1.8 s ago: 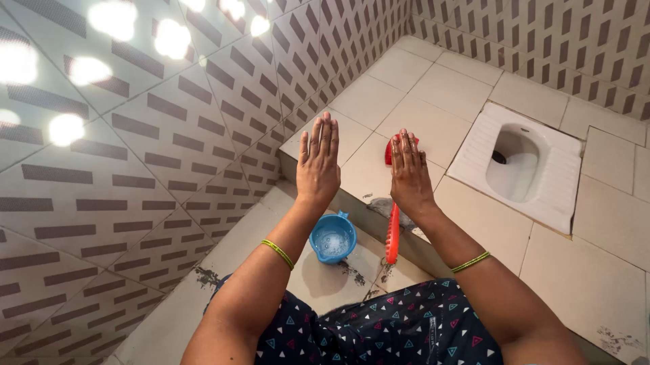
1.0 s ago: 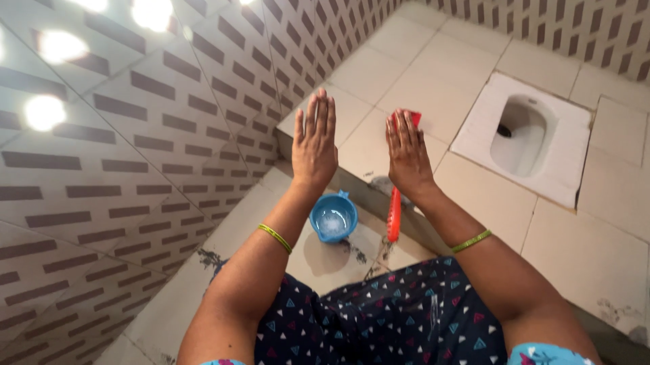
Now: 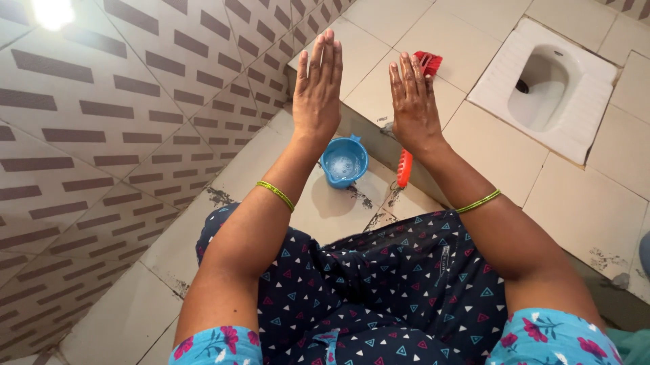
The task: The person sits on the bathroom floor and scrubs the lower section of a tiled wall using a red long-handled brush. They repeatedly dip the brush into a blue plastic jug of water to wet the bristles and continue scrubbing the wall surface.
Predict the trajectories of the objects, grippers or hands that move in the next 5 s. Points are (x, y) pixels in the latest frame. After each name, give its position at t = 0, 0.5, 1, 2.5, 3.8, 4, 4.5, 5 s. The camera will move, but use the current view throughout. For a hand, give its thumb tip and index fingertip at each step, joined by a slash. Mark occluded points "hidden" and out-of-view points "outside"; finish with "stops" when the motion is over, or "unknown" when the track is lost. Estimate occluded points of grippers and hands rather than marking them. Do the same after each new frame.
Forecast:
blue plastic jug: (343, 162) (343, 162) (343, 162) (331, 162) (306, 147) (309, 160) (313, 172) (320, 159)
left hand: (319, 86)/(334, 40) (318, 95)/(332, 49) (299, 119)/(312, 80) (312, 160)/(306, 155) (295, 164)/(278, 155) (297, 167)/(283, 160) (295, 161)/(294, 160) (301, 158)/(301, 170)
right hand: (407, 107)/(395, 64) (407, 110)/(396, 68) (357, 114)/(345, 79) (346, 151)/(351, 149) (320, 144)/(319, 142) (310, 153)/(306, 155) (309, 106)/(302, 103) (320, 142)/(318, 146)

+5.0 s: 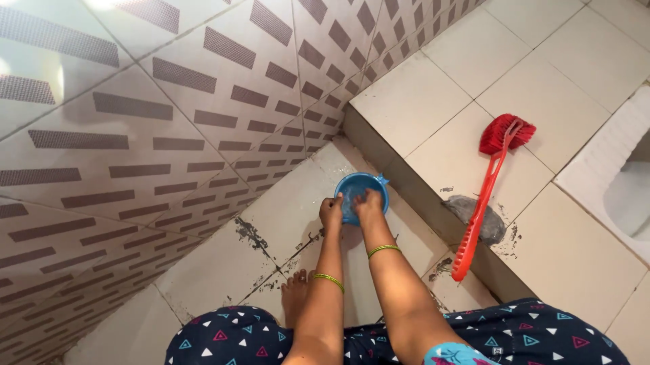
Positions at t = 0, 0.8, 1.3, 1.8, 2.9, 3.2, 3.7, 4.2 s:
red long-handled brush: (485, 195) (485, 195) (485, 195) (485, 195) (354, 175) (331, 176) (338, 169) (328, 168)
blue plastic jug: (362, 197) (364, 197) (363, 194) (367, 193) (368, 192) (354, 186) (379, 216) (379, 216)
left hand: (341, 193)/(338, 206) (343, 195)/(341, 207) (335, 191)/(343, 202) (341, 182)/(336, 184) (352, 170)/(350, 175) (330, 194)/(321, 178) (336, 184)/(328, 171) (325, 181)/(316, 171)
right hand: (367, 181)/(362, 182) (372, 178)/(362, 172) (360, 173)/(360, 174) (380, 122)/(386, 112) (356, 153)/(357, 154) (338, 215)/(340, 201) (357, 200)/(357, 199) (380, 128)/(368, 128)

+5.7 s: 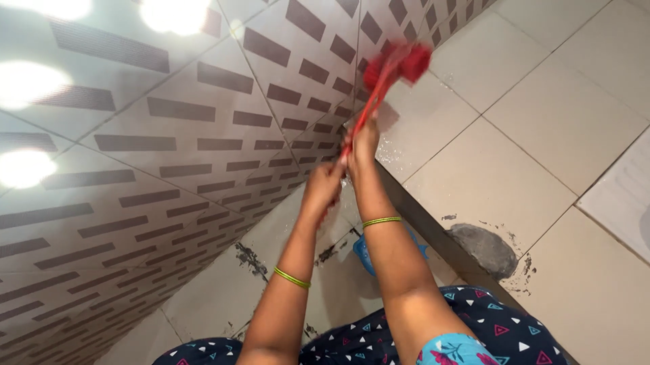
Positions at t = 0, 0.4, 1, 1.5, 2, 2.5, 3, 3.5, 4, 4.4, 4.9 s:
red long-handled brush: (355, 135) (367, 137) (346, 172) (338, 172) (347, 134) (354, 133) (343, 138) (347, 131) (353, 112) (358, 110) (360, 97)
left hand: (344, 156)/(344, 176) (354, 163)/(351, 180) (349, 182)/(333, 179) (335, 175)/(325, 180) (342, 148)/(333, 158) (352, 142)/(341, 154) (340, 140)/(331, 157) (346, 125)/(341, 151) (345, 115)/(346, 138) (352, 114)/(345, 140) (352, 101)/(343, 131)
right hand: (378, 109)/(358, 119) (380, 120)/(365, 126) (404, 219)/(396, 214) (378, 131)/(364, 132) (358, 95)/(350, 101) (361, 100)/(355, 106) (356, 96)/(348, 106) (376, 100)/(353, 109) (372, 104)/(351, 108) (373, 95)/(355, 108) (379, 80)/(357, 101)

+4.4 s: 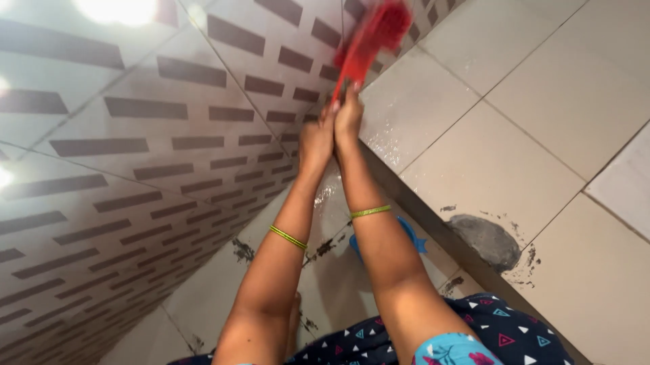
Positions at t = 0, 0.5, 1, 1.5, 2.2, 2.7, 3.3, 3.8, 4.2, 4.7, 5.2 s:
red long-handled brush: (335, 104) (333, 88) (333, 96) (323, 119) (321, 121) (313, 117) (333, 128) (349, 87) (344, 80) (317, 153) (333, 131)
left hand: (335, 108)/(331, 135) (331, 95)/(327, 126) (328, 105)/(325, 132) (322, 125)/(319, 148) (318, 124)/(316, 145) (309, 122)/(311, 148) (332, 119)/(329, 140) (351, 81)/(348, 103) (343, 82)/(345, 111) (315, 147)/(317, 163) (335, 123)/(337, 122)
right hand: (357, 87)/(340, 102) (362, 71)/(341, 94) (357, 81)/(334, 96) (351, 99)/(328, 119) (340, 99)/(321, 120) (333, 95)/(316, 118) (358, 97)/(335, 114) (377, 58)/(355, 74) (377, 47)/(355, 72) (340, 126)/(322, 143) (359, 105)/(341, 116)

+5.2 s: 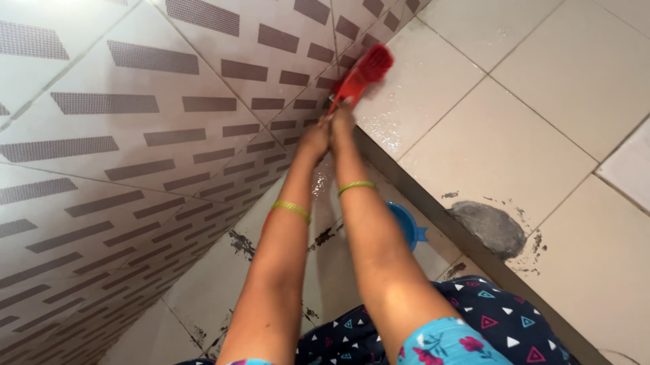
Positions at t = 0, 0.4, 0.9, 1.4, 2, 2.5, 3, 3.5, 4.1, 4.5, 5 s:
red long-handled brush: (325, 124) (329, 122) (333, 126) (367, 158) (361, 162) (338, 136) (365, 94) (326, 129) (304, 150) (325, 122) (349, 156)
left hand: (327, 116)/(328, 114) (332, 111)/(331, 123) (330, 126)/(335, 123) (371, 151)/(369, 160) (365, 157)/(363, 167) (335, 134)/(341, 155) (367, 92)/(358, 98) (331, 130)/(326, 133) (306, 151)/(306, 152) (326, 120)/(320, 123) (353, 160)/(350, 162)
right hand: (351, 96)/(333, 108) (355, 93)/(337, 103) (354, 99)/(340, 111) (403, 133)/(380, 148) (393, 135)/(373, 146) (350, 107)/(355, 115) (373, 56)/(366, 76) (341, 90)/(334, 106) (316, 107)/(315, 116) (337, 79)/(332, 95) (362, 119)/(357, 131)

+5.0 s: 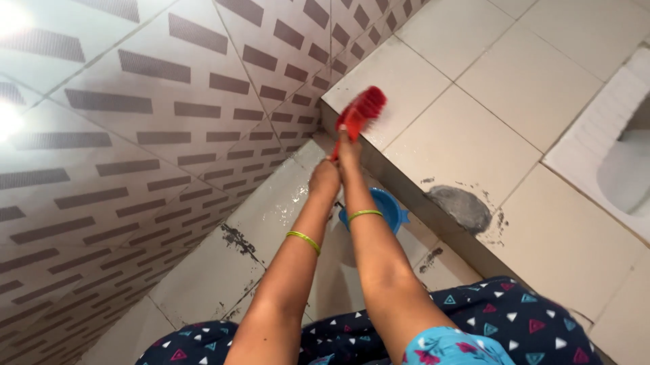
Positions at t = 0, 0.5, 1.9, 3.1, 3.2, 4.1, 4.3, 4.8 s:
red long-handled brush: (332, 159) (313, 165) (325, 138) (288, 158) (293, 171) (273, 156) (285, 195) (294, 185)
left hand: (337, 161)/(334, 164) (319, 160)/(316, 170) (326, 140)/(322, 148) (292, 159)/(288, 165) (298, 168)/(293, 173) (277, 161)/(272, 163) (289, 186)/(285, 190) (298, 181)/(296, 185)
right hand: (343, 126)/(339, 138) (320, 126)/(323, 141) (329, 106)/(326, 120) (304, 119)/(298, 130) (307, 129)/(299, 143) (288, 117)/(280, 125) (298, 149)/(289, 159) (305, 143)/(299, 152)

